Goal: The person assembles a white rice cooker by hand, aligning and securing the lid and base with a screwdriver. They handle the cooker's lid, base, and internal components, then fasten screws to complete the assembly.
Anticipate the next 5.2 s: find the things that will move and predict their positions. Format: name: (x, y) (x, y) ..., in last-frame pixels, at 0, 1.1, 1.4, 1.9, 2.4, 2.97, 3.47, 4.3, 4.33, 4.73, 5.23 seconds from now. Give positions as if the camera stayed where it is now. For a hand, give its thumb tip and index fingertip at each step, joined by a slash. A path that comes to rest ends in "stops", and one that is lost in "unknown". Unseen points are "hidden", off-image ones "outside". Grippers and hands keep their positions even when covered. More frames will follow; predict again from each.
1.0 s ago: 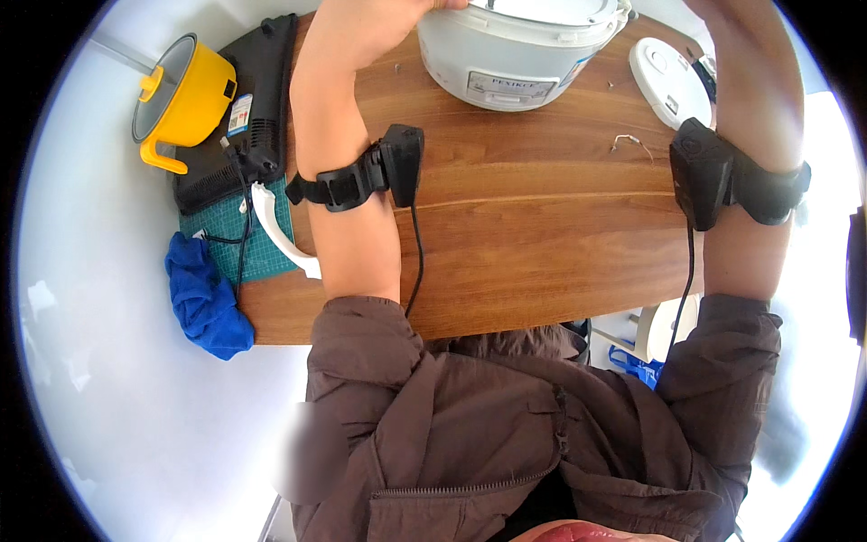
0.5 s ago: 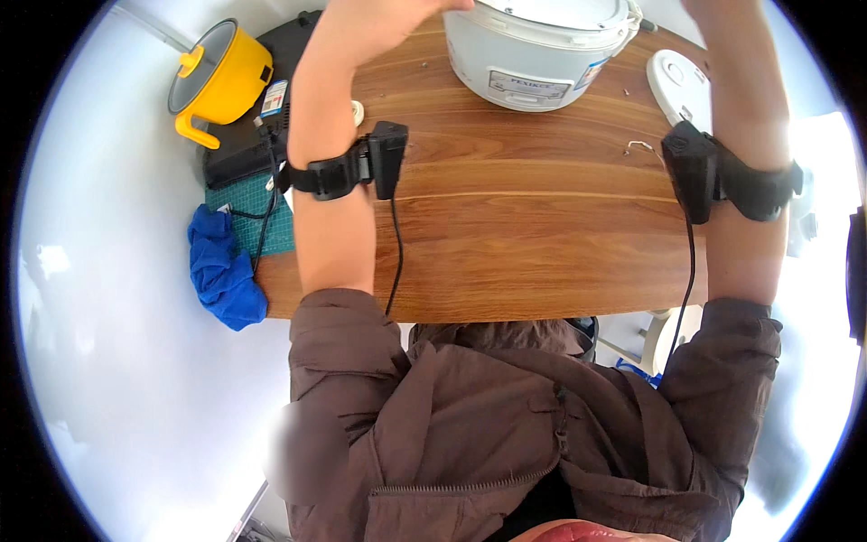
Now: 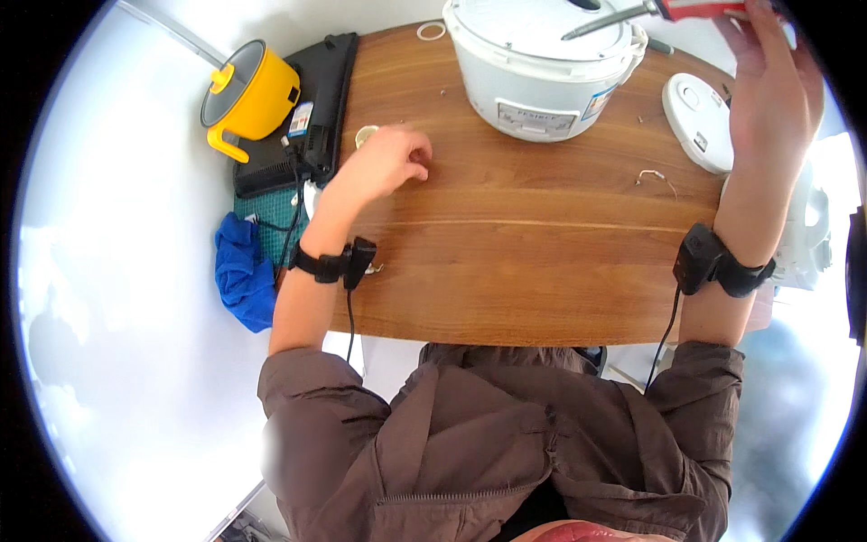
screwdriver with red and white flag-pattern handle: (656, 7) (654, 42) (660, 39) (702, 30) (649, 34) (657, 34) (646, 19) outside outside outside outside
left hand: (419, 172)/(419, 157) (425, 167)/(428, 163) (415, 137)/(421, 128) outside outside outside outside outside outside outside outside

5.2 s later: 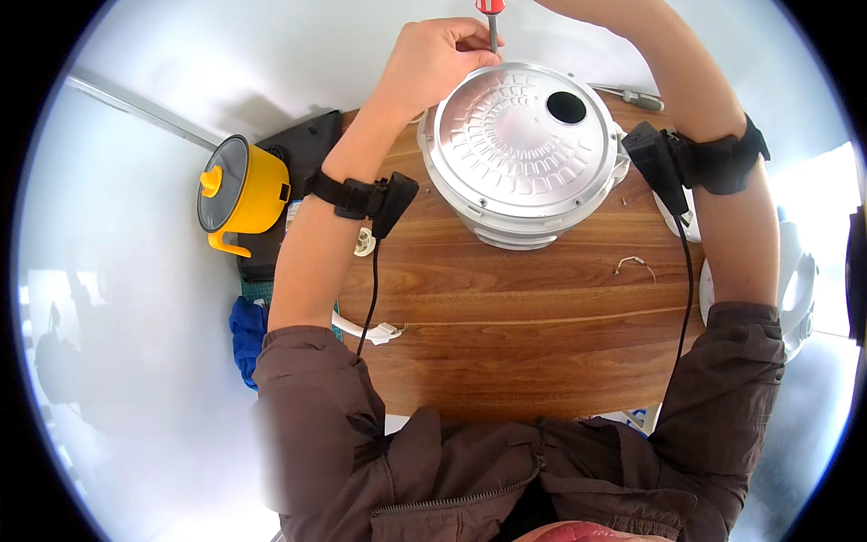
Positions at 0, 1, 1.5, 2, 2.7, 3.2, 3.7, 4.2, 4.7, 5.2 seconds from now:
screwdriver with red and white flag-pattern handle: (492, 14) (486, 22) (489, 20) (492, 18) (500, 17) (505, 10) (524, 15) (511, 21) (508, 27) (497, 35)

